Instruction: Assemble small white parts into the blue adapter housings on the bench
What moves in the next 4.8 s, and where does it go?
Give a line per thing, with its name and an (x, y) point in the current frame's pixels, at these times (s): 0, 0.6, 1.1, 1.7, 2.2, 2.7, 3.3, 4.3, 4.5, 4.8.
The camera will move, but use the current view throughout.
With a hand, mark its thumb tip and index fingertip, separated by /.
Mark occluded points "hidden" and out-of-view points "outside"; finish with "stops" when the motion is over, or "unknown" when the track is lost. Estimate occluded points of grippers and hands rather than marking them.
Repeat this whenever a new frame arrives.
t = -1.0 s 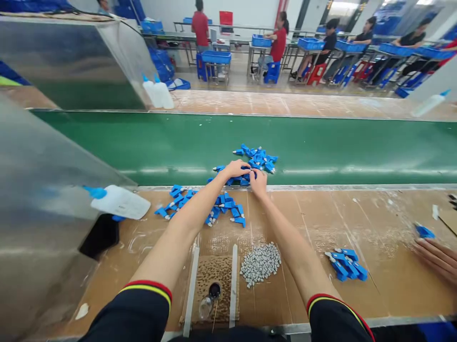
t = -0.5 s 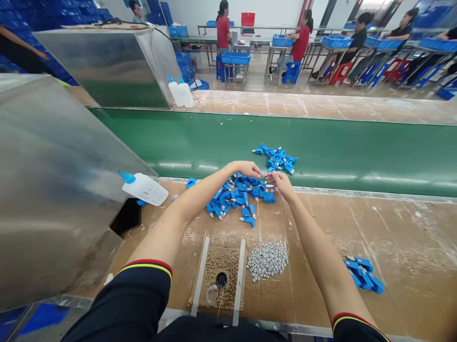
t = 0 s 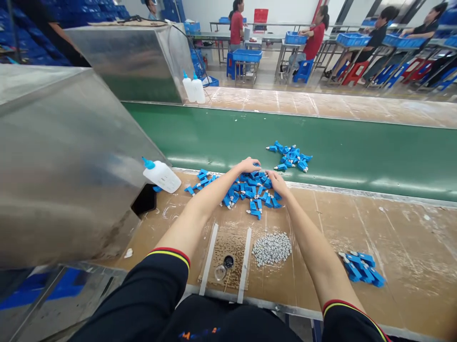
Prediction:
bunch of blue adapter housings: (256, 187) (254, 196) (248, 197) (233, 200) (238, 203) stops
left hand: (259, 170)/(260, 168) (247, 176)/(249, 174) (235, 175)/(238, 174) (212, 181)/(216, 181) (210, 184)/(212, 185) (219, 224)/(224, 221) (187, 278)/(186, 269) stops
right hand: (266, 169)/(261, 173) (277, 185)/(272, 186) (258, 171)/(257, 174) (238, 181)/(241, 184) (262, 188)/(261, 193) (284, 278)/(282, 267) (262, 267)/(261, 268) (248, 274)/(250, 279) stops

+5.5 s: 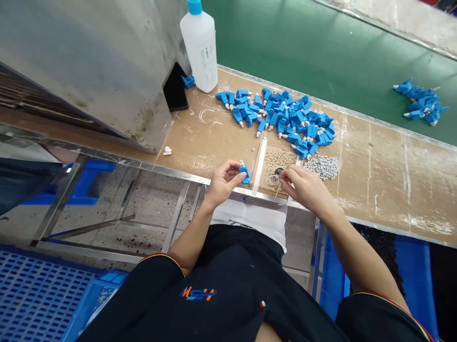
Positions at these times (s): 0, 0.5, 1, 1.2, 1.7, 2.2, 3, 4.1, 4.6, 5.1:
blue adapter housing: (244, 174) (244, 174) (263, 190) (262, 193) (257, 198) (252, 208) (364, 185) (382, 186) stops
blue adapter housing: hidden hidden hidden hidden hidden hidden hidden (239, 134) (244, 161) (249, 164)
left hand: (247, 174)/(242, 171) (246, 175)/(242, 170) (265, 195)/(257, 184) (268, 201)/(259, 188) (260, 204)/(257, 195) (254, 221)/(253, 199) (246, 127)/(257, 120) (245, 138)/(237, 132) (253, 164)/(249, 156) (250, 164)/(251, 158)
right hand: (280, 177)/(281, 184) (278, 177)/(279, 184) (271, 190)/(270, 194) (270, 192)/(268, 197) (264, 198)/(260, 203) (250, 216)/(250, 210) (359, 182)/(358, 187) (318, 182)/(316, 187) (322, 183)/(318, 185) (313, 185)/(319, 192)

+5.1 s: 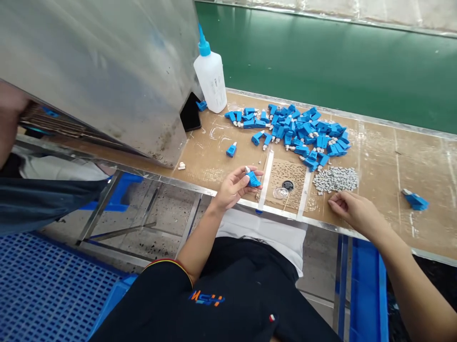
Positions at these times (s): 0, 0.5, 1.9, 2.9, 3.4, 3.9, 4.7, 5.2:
blue adapter housing: (253, 179) (230, 179) (248, 190) (260, 216) (258, 212) (253, 229) (242, 228) (249, 213)
left hand: (252, 179)/(255, 172) (231, 175)/(233, 167) (252, 191)/(246, 188) (269, 226)/(263, 209) (268, 220)/(264, 208) (263, 243)/(261, 224) (254, 238)/(253, 219) (253, 210)/(256, 199)
right hand: (325, 200)/(334, 207) (307, 199)/(308, 204) (283, 190)/(286, 198) (268, 215)/(268, 219) (265, 212)/(264, 219) (260, 232)/(260, 233) (245, 236)/(245, 233) (239, 219)/(249, 206)

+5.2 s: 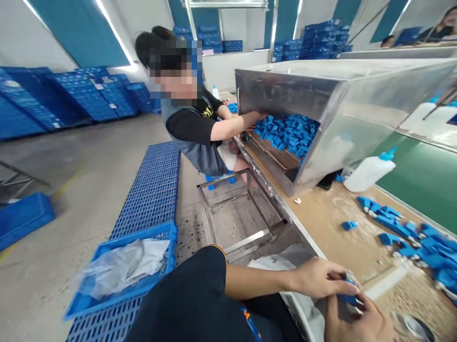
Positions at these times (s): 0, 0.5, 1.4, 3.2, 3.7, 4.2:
blue adapter housing: (349, 293) (339, 272) (356, 314) (347, 288) (348, 287) (356, 292)
left hand: (368, 294)/(361, 290) (359, 272)/(347, 272) outside/(390, 325) (366, 317)/(370, 298) (364, 316)/(369, 302) (376, 303)/(372, 301)

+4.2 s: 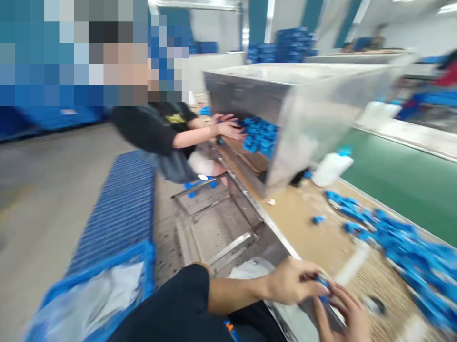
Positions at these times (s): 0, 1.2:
blue adapter housing: (323, 286) (340, 316)
left hand: (336, 296)/(335, 292) (344, 324)/(334, 298)
right hand: (312, 300)/(323, 289) (328, 307)/(341, 304)

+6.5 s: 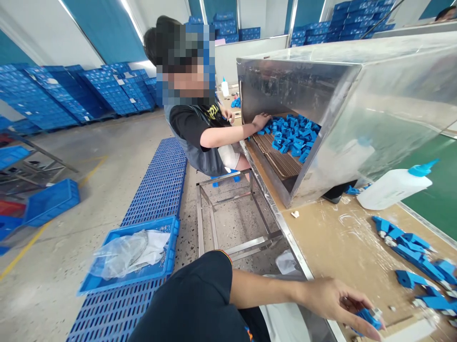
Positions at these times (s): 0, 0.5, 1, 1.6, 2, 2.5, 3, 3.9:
blue adapter housing: (369, 318) (370, 318) (361, 310) (372, 327) (356, 314) (355, 311) (367, 326) (366, 322)
left hand: outside/(386, 331) outside/(377, 331) outside/(371, 322) outside/(367, 319) (373, 329)/(359, 309) (377, 332)/(359, 305) outside/(370, 320) outside/(373, 328)

